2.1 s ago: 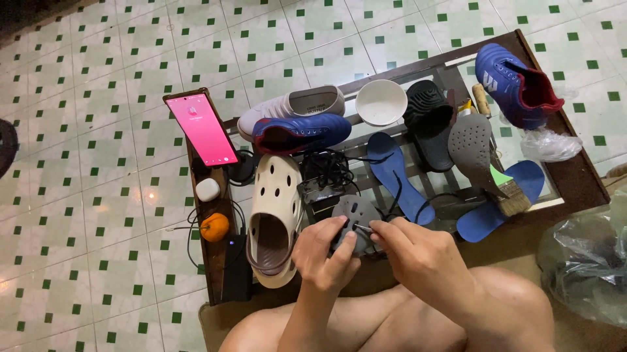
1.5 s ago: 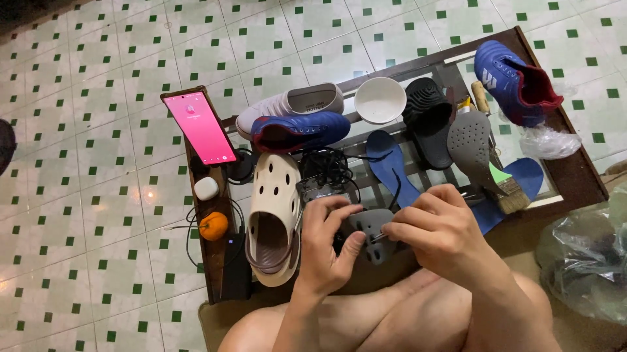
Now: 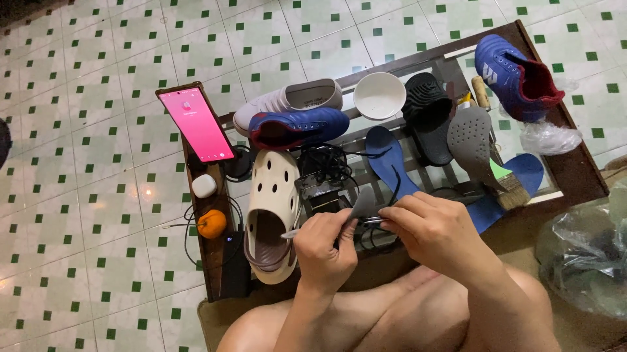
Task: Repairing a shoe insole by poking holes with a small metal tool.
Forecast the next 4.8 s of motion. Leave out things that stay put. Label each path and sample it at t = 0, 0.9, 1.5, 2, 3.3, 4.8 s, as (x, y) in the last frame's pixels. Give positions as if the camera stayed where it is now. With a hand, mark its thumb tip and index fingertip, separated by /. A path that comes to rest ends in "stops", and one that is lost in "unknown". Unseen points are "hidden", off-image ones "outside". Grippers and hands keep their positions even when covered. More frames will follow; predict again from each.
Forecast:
grey perforated insole: (359, 207) (354, 220) (351, 201) (356, 204) (352, 266) (363, 243)
small metal tool: (373, 220) (388, 215) (370, 213) (369, 218) (397, 215) (362, 210)
left hand: (351, 221)/(352, 212) (341, 211)/(347, 215) (344, 219)/(345, 205) (346, 219)/(349, 206) (373, 224)/(388, 222) (342, 215)/(347, 214)
right hand: (387, 219)/(385, 214) (399, 208)/(398, 213) (385, 215)/(380, 207) (387, 216)/(381, 215) (388, 215)/(380, 204) (373, 218)/(377, 212)

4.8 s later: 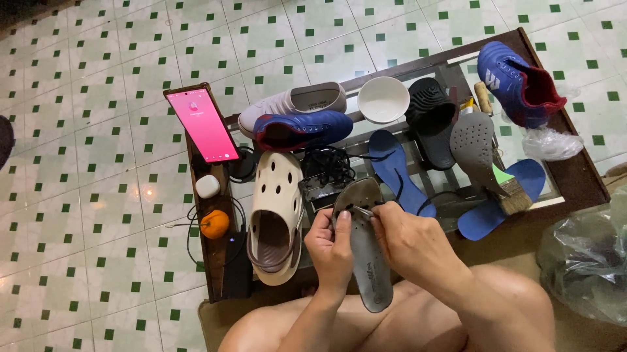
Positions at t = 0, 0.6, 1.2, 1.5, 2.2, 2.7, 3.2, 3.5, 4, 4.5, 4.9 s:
grey perforated insole: (365, 244) (366, 239) (360, 215) (363, 214) (364, 208) stops
right hand: (375, 219)/(379, 214) (386, 204)/(371, 205) (386, 207)/(367, 203) (394, 205)/(373, 208) (390, 205)/(370, 204) (385, 212)/(380, 209) (389, 209)/(375, 207) (394, 208)/(380, 209) (394, 214)/(379, 215) (395, 210)/(375, 213) (386, 211)/(378, 210)

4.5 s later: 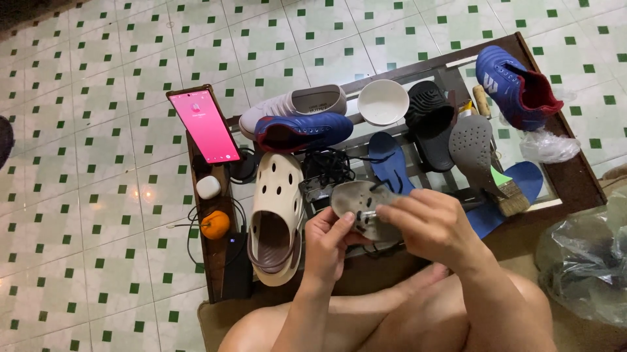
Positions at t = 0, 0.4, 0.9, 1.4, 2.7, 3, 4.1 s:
grey perforated insole: (366, 209) (368, 206) (370, 204) (364, 207) (368, 205) (378, 198) (373, 252)
small metal tool: (369, 214) (371, 213) (373, 214) (377, 212) (387, 207) (391, 207) (380, 231)
left hand: (352, 213)/(357, 211) (350, 212)/(355, 215) (355, 215)/(357, 221) (348, 210)/(352, 217) (343, 210)/(349, 208) (361, 220)/(357, 211) (373, 242)/(361, 243)
right hand: (396, 210)/(376, 212) (387, 210)/(379, 210) (382, 212)/(380, 215) (386, 210)/(382, 212) (411, 211)/(397, 203) (412, 214)/(406, 202) (407, 238)/(387, 225)

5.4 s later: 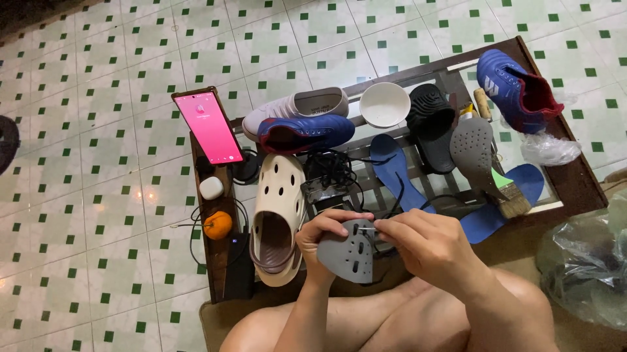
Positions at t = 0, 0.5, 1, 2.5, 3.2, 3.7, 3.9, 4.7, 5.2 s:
grey perforated insole: (351, 250) (352, 249) (351, 240) (349, 186) (357, 202) (364, 231) (362, 231) (363, 229) (363, 200)
small metal tool: (367, 229) (367, 231) (369, 222) (401, 201) (390, 220) (378, 215) (377, 216) (391, 215) (401, 212)
left hand: (352, 237)/(344, 239) (357, 237)/(347, 238) (348, 226)/(346, 220) (362, 232)/(366, 230) (354, 230)/(351, 233) (350, 222)/(347, 214) (355, 224)/(350, 218) (357, 221)/(358, 216) (361, 224)/(369, 225)
right hand: (386, 233)/(379, 224) (392, 235)/(379, 226) (394, 224)/(376, 219) (406, 210)/(398, 201) (409, 227)/(394, 212) (392, 219)/(381, 200) (392, 218)/(379, 199) (402, 221)/(398, 212) (412, 215)/(396, 212)

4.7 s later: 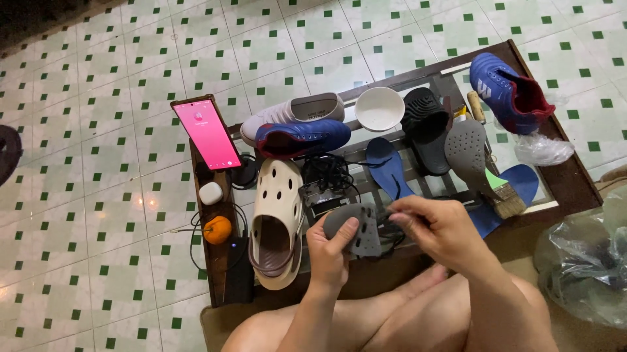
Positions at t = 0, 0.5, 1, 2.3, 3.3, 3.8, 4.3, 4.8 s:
grey perforated insole: (359, 230) (357, 201) (357, 194) (352, 205) (350, 206) (345, 204) stops
small metal tool: (386, 215) (395, 212) (406, 207) (383, 233) (378, 235) (376, 230) (372, 234) (381, 227)
left hand: (353, 222)/(354, 217) (356, 225)/(363, 225) (365, 250)/(355, 217) (352, 244)/(354, 216) (358, 246)/(359, 220) (351, 242)/(352, 216) stops
right hand: (397, 221)/(392, 213) (405, 215)/(391, 212) (393, 215)/(390, 225) (401, 234)/(382, 220) (390, 240)/(378, 221) (392, 226)/(375, 205) (398, 232)/(369, 214) (393, 230)/(394, 220)

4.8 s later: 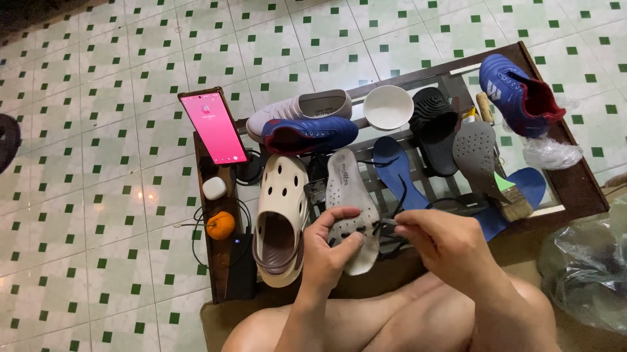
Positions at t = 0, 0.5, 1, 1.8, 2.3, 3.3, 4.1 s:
grey perforated insole: (350, 203) (345, 202) (341, 201) (336, 198) (351, 213) (362, 243) (364, 226)
small metal tool: (388, 226) (387, 229) (386, 228) (387, 208) (411, 190) (398, 235) (379, 215)
left hand: (358, 237)/(359, 215) (353, 234)/(352, 211) (357, 235)/(354, 212) (356, 233)/(355, 212) (347, 254)/(352, 203) (373, 250)/(377, 238) (360, 219)/(358, 213)
right hand: (400, 230)/(402, 220) (394, 235)/(396, 221) (390, 233)/(393, 219) (401, 208)/(390, 212) (413, 202)/(408, 185) (405, 246)/(403, 238) (392, 218)/(384, 210)

